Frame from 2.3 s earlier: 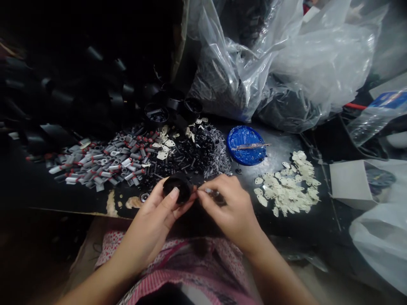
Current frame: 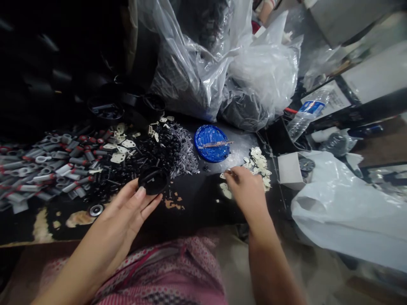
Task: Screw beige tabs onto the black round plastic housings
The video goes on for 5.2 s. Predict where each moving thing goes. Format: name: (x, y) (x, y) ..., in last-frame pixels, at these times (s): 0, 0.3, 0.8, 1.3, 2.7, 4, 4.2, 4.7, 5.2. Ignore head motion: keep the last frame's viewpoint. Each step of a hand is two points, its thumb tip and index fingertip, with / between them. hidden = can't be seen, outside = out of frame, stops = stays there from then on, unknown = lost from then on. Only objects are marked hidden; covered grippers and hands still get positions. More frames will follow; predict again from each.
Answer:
black round plastic housing: (153, 179) (163, 193) (151, 188) (156, 192) (132, 200) (155, 201) (158, 200) (154, 192) (153, 191)
small screwdriver: (233, 175) (193, 198) (176, 213) (175, 215) (177, 195) (172, 211) (184, 205) (209, 190) (183, 211)
beige tab: hidden hidden (161, 201) (161, 200) (199, 184) hidden hidden (199, 185) (163, 204)
left hand: (145, 188)/(147, 178) (151, 197)/(158, 184) (146, 195)/(145, 186) (151, 204)/(154, 192) (129, 195)/(132, 188) (159, 211)/(160, 198) (153, 205)/(159, 196) (145, 197)/(157, 193) (146, 196)/(148, 192)
right hand: (228, 173)/(228, 177) (186, 197)/(187, 201) (168, 207)/(161, 209) (168, 207)/(161, 208) (171, 195)/(175, 198) (167, 204)/(161, 210) (177, 199)/(170, 198) (199, 187)/(199, 190) (170, 209)/(165, 209)

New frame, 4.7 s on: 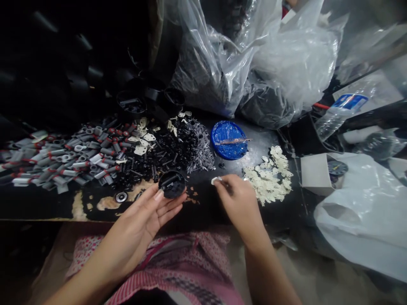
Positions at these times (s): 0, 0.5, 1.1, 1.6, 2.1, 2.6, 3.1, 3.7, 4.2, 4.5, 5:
black round plastic housing: (172, 184) (171, 182) (176, 187) (176, 193) (56, 246) hidden hidden hidden hidden hidden hidden
black round plastic housing: hidden hidden hidden hidden hidden outside (110, 195) (60, 192) (71, 186) (55, 184) (67, 174)
small screwdriver: (225, 186) (200, 204) (196, 205) (194, 217) (187, 220) (172, 206) (142, 197) (128, 168) (126, 181) (124, 164) (150, 161)
beige tab: (215, 180) (182, 195) (181, 192) (178, 199) (60, 251) hidden hidden hidden hidden hidden hidden
left hand: (164, 188)/(174, 184) (165, 187)/(167, 183) (173, 196)/(178, 188) (176, 198)/(171, 195) (51, 247)/(58, 236) outside (105, 219)/(96, 203) (46, 193)/(48, 180) (64, 185)/(68, 173) (57, 184)/(61, 175) (67, 175)/(72, 165)
right hand: (215, 183)/(214, 186) (188, 201)/(184, 201) (187, 199)/(182, 200) (185, 206)/(178, 208) (160, 221)/(150, 221) (163, 205)/(157, 205) (120, 209)/(125, 196) (111, 175)/(111, 171) (116, 179)/(102, 175) (110, 167)/(109, 163) (133, 164)/(135, 165)

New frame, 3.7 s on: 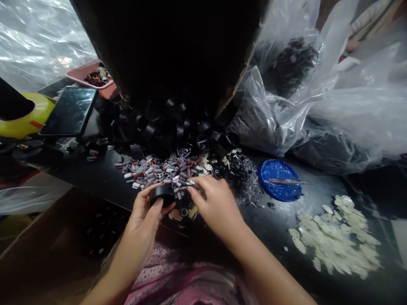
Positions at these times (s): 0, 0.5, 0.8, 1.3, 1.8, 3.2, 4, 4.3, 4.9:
black round plastic housing: (162, 196) (171, 194) (162, 190) (168, 185) (181, 195) hidden (230, 206) (231, 214) (209, 220)
small screwdriver: (198, 188) (197, 198) (195, 184) (216, 186) (220, 198) (319, 194) (278, 215) (279, 224) (239, 210)
small grey tube insert: hidden hidden hidden hidden (199, 194) (295, 185) (247, 206) (248, 213) hidden
left hand: (158, 195)/(157, 187) (169, 192)/(171, 185) (164, 191)/(165, 185) (169, 186)/(172, 179) (179, 196)/(178, 187) unknown
right hand: (188, 191)/(186, 188) (191, 195)/(183, 190) (187, 184)/(185, 181) (203, 186)/(203, 186) (203, 196)/(203, 195) (302, 188)/(302, 193) (254, 210)/(254, 212) (252, 221)/(248, 212) (230, 207)/(224, 208)

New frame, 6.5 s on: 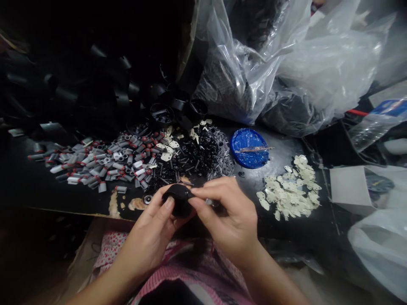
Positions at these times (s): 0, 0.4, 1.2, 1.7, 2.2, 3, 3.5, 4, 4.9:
black round plastic housing: (178, 200) (178, 210) (169, 199) (169, 238) (176, 196) (192, 193) (195, 198) (196, 193) (189, 189)
small screwdriver: (216, 205) (218, 210) (201, 206) (208, 233) (211, 187) (212, 203) (213, 208) (254, 199) (220, 206)
beige tab: hidden hidden hidden hidden hidden hidden hidden (244, 191) (202, 200)
left hand: (176, 193)/(181, 186) (175, 202)/(183, 195) (166, 193)/(171, 188) (173, 223)/(174, 210) (177, 196)/(179, 187) (190, 205)/(188, 190) (196, 205)/(194, 192) (195, 199)/(194, 185) (182, 194)/(191, 189)
right hand: (195, 203)/(192, 198) (190, 212)/(194, 213) (200, 217)/(189, 201) (206, 238)/(196, 243) (206, 187)/(206, 190) (200, 197)/(197, 200) (212, 203)/(206, 202) (247, 197)/(247, 192) (207, 204)/(206, 208)

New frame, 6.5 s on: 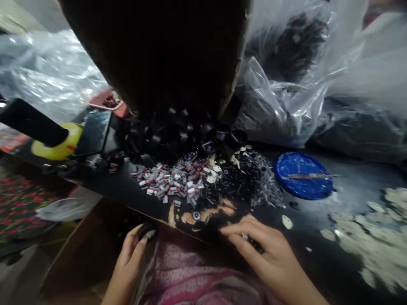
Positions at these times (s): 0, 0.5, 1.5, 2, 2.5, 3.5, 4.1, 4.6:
black round plastic housing: hidden (142, 163) (176, 203) (186, 202) (190, 203) (206, 197) (227, 198) (233, 201)
small screwdriver: (252, 242) (243, 234) (201, 190) (214, 205) (224, 194) (248, 200) (355, 189) (339, 185)
left hand: (148, 235)/(148, 226) (150, 165)/(149, 164) (172, 204)/(175, 195) (184, 203)/(185, 195) (189, 202)/(189, 193) (202, 200)/(200, 191) (230, 195)/(226, 188) unknown
right hand: (230, 240)/(221, 240) (226, 227)/(219, 226) (196, 191)/(196, 188) (204, 203)/(201, 203) (212, 190)/(207, 189) (227, 196)/(225, 196) (341, 186)/(341, 190) (327, 181)/(326, 180)

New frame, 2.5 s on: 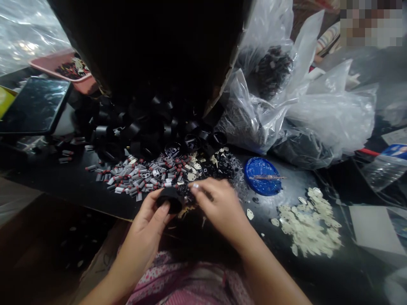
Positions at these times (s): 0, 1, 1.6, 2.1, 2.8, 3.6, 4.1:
black round plastic housing: (170, 200) (187, 194) (206, 195) (211, 198) (217, 202) (217, 218) (191, 219)
small screwdriver: (203, 191) (225, 196) (295, 188) (286, 184) (282, 195) (248, 222) (222, 210)
small grey tube insert: hidden (203, 196) hidden hidden (261, 191) (232, 218) hidden
left hand: (169, 200)/(169, 191) (183, 197)/(181, 188) (209, 192)/(204, 185) unknown
right hand: (192, 188)/(187, 186) (207, 192)/(205, 193) (287, 185)/(287, 188) (279, 181)/(278, 181) (269, 190)/(268, 196) (239, 225)/(231, 222) (213, 208)/(210, 208)

